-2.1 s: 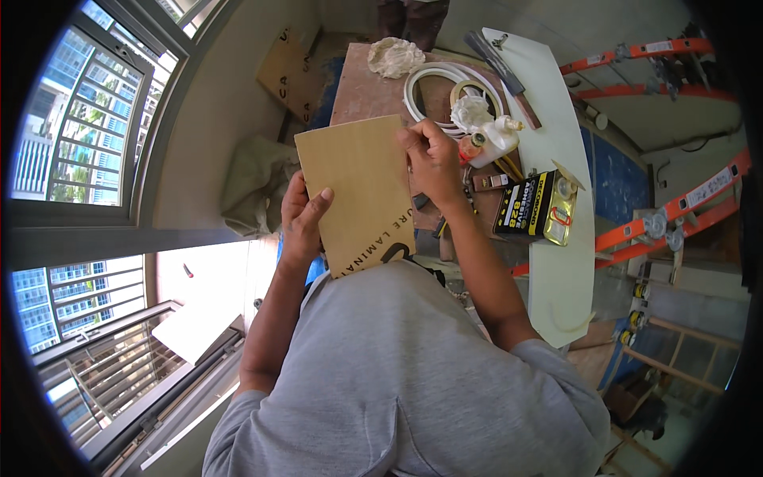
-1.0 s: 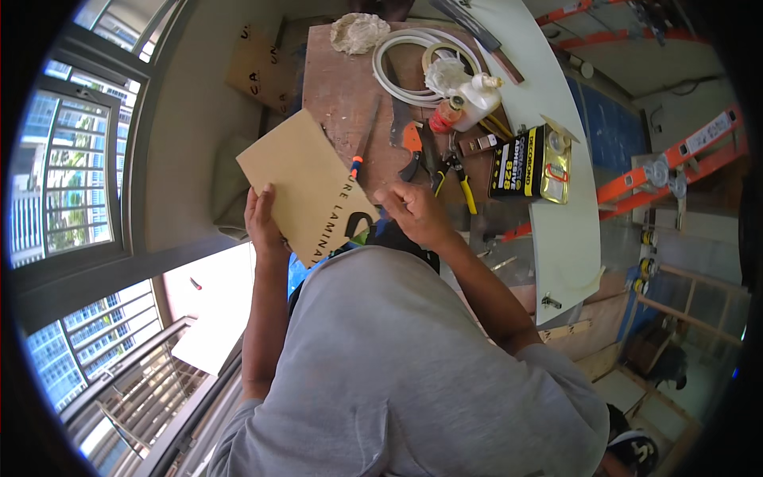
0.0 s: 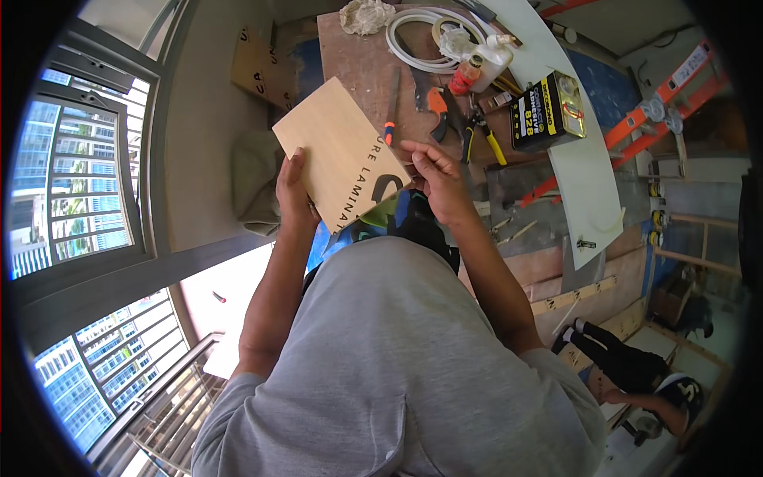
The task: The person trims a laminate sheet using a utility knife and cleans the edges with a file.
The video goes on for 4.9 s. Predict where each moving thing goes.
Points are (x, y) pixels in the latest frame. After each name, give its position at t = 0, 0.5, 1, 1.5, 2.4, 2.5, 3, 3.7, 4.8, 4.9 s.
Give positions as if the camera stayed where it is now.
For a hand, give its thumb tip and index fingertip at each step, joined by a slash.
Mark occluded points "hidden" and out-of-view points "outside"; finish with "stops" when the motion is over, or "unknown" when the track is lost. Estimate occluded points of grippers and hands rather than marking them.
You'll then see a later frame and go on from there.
small rectangular laminated wood board: (341, 155) (327, 153) (319, 150) (340, 166) (396, 144) (402, 148) (437, 129) (409, 112) (406, 128) (405, 126)
flat metal file with orange and blue handle: (392, 110) (392, 110) (392, 110) (392, 110) (391, 113) (391, 113) (390, 115) (379, 116) (386, 142) (384, 140)
left hand: (302, 152)/(308, 140) (289, 151)/(296, 139) (282, 150)/(296, 138) (310, 160)/(339, 151) (336, 163)/(360, 158) (365, 158)/(369, 153) (388, 167)/(383, 159) (377, 138)/(373, 132) (425, 156)/(391, 155) (425, 158)/(391, 156)
right hand: (411, 156)/(399, 149) (397, 172)/(405, 177) (389, 181)/(392, 165) (387, 189)/(377, 174) (419, 134)/(417, 127) (423, 136)/(419, 122) (450, 125)/(455, 96) (425, 136)/(420, 100) (399, 109)/(403, 86) (398, 102)/(401, 79)

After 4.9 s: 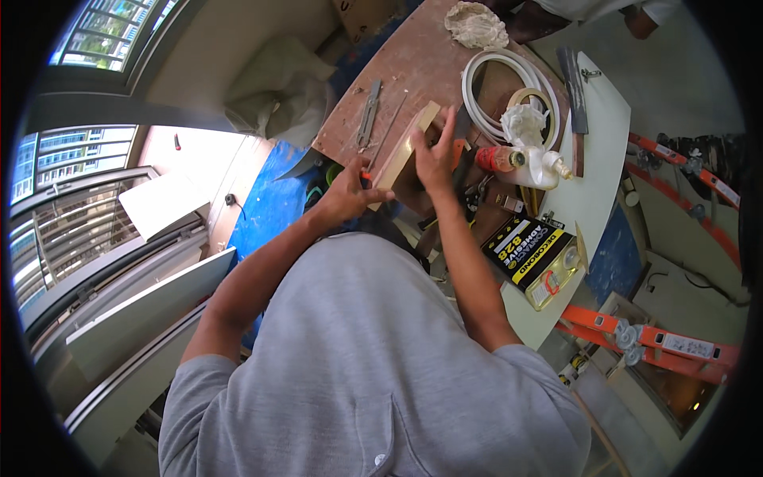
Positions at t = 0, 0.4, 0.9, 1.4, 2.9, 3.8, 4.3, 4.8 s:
small rectangular laminated wood board: (403, 153) (398, 152) (394, 169) (399, 165) (393, 171) (396, 169) (394, 168) (389, 174)
flat metal file with orange and blue handle: (380, 144) (372, 143) (388, 142) (443, 145) (436, 158) (415, 163) (405, 166) (390, 179)
left hand: (390, 196)/(370, 165) (372, 191)/(353, 164) (361, 192)/(349, 171) (387, 206)/(388, 171) (380, 204)/(385, 175) (369, 200)/(373, 179) (360, 200)/(368, 179) (347, 241)/(351, 205)
right hand: (418, 127)/(444, 109) (431, 115)/(433, 116) (437, 125)/(434, 129) (430, 123)/(432, 127) (424, 129)/(434, 123) (425, 128)/(436, 123) (426, 128)/(437, 124) (410, 134)/(449, 129)

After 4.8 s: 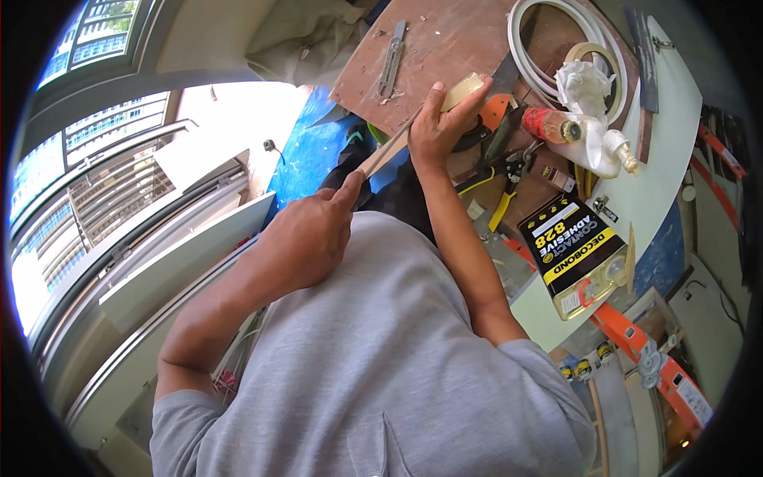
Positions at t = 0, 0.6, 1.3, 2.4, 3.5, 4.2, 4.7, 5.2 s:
small rectangular laminated wood board: (411, 131) (413, 131) (413, 130) (413, 130) (408, 83) (395, 32) (391, 13) (382, 6)
flat metal file with orange and blue handle: (384, 150) (377, 154) (371, 161) (377, 150) (313, 63) (290, 27) (272, 13) (262, 20)
left hand: (345, 215)/(354, 172) (339, 205)/(350, 171) (333, 211)/(344, 174) (340, 199)/(351, 168) (347, 119)/(336, 100) (340, 82)/(322, 63) (328, 75)/(309, 52) (315, 70)/(305, 50)
right hand: (436, 84)/(489, 80) (442, 86)/(488, 80) (443, 83)/(491, 78) (443, 84)/(490, 79) (470, 75)/(489, 65) (503, 145)/(484, 154) (456, 113)/(469, 122) (433, 154)/(461, 149)

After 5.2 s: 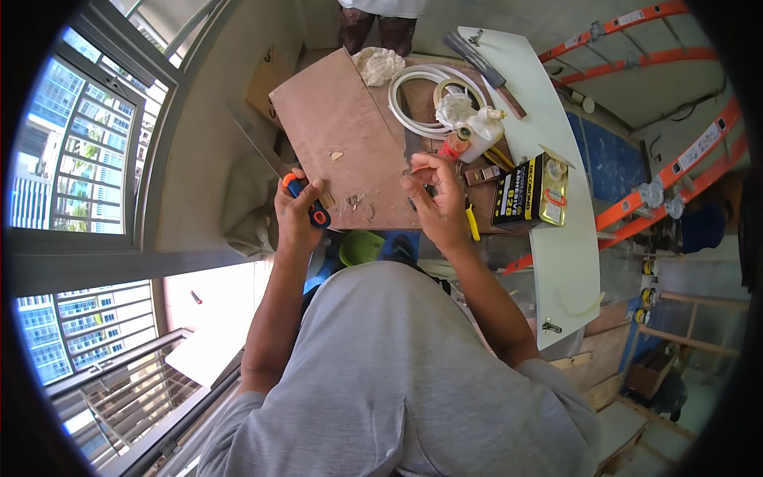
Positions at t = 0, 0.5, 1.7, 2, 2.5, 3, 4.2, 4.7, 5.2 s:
small rectangular laminated wood board: (336, 129) (340, 130) (384, 205) (385, 197) (383, 211) (375, 214) (383, 209) stops
flat metal file with orange and blue handle: (271, 161) (292, 161) (313, 175) (316, 157) (356, 193) (350, 205) (380, 191) (380, 192) (376, 200)
left hand: (316, 182)/(303, 174) (313, 187)/(318, 175) (337, 208)/(330, 194) (342, 188)/(336, 181) (382, 225)/(369, 215) (375, 251)/(360, 237) (387, 235)/(372, 211) (388, 239)/(372, 211) (377, 230)/(367, 217)
right hand: (406, 180)/(416, 169) (406, 187)/(404, 167) (381, 193)/(370, 163) (378, 183)/(381, 157) (378, 193)/(391, 182) (381, 177)/(382, 175) stops

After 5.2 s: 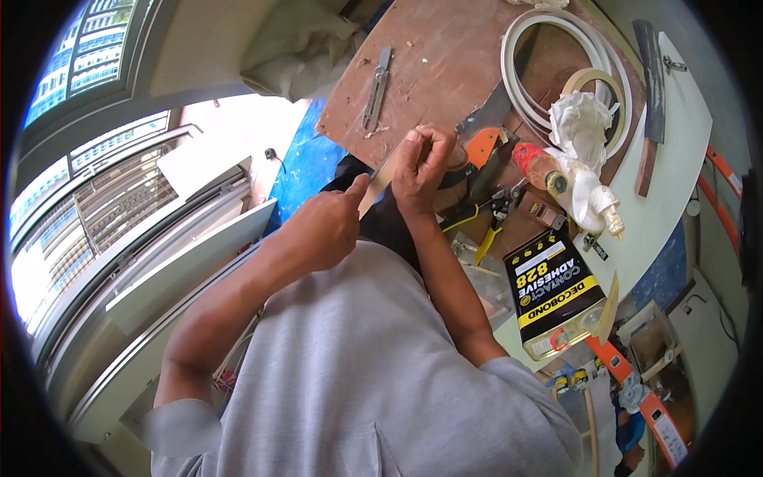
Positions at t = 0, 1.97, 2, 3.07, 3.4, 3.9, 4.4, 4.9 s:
small rectangular laminated wood board: (384, 178) (402, 187) (399, 185) stops
flat metal file with orange and blue handle: (381, 167) (422, 182) (418, 172) (426, 174) (423, 161) (419, 180) (397, 160) (403, 160)
left hand: (351, 213)/(358, 180) (385, 191)/(387, 188) (383, 189)/(386, 188) (383, 185)/(385, 185) (386, 182)/(387, 183) (381, 189)/(381, 189) (371, 179)/(371, 183) (374, 178)/(377, 181)
right hand: (410, 133)/(419, 131) (452, 139)/(446, 133) (445, 139)/(444, 133) (450, 142)/(448, 134) (452, 137)/(448, 128) (455, 142)/(447, 132) (457, 130)/(450, 123) (459, 136)/(452, 127)

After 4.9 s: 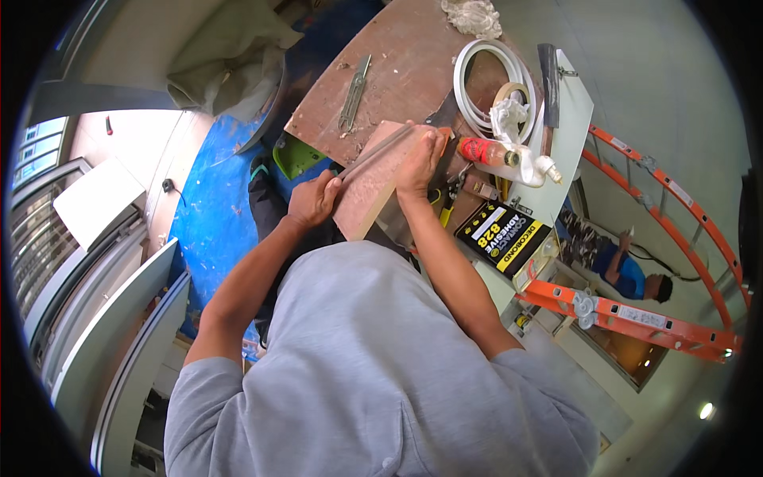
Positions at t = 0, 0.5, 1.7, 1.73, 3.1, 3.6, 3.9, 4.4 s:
small rectangular laminated wood board: (371, 179) (378, 179) (367, 158) (367, 159) (411, 188) (380, 144) (387, 179) (361, 182)
flat metal file with orange and blue handle: (364, 160) (380, 176) (372, 161) (373, 161) (304, 106) (304, 144) (272, 142) (262, 158)
left hand: (340, 179)/(334, 184) (349, 194)/(340, 197) (359, 207)/(352, 192) (359, 208)/(351, 193) (294, 150)/(300, 134) (289, 189)/(295, 177) (272, 191)/(275, 173) (278, 206)/(275, 189)
right hand: (432, 132)/(420, 126) (435, 136)/(421, 129) (402, 117)/(399, 120) (400, 117)/(398, 120) (452, 169)/(451, 154) (379, 155)/(392, 151) (337, 168)/(338, 158) (321, 190)/(319, 161)

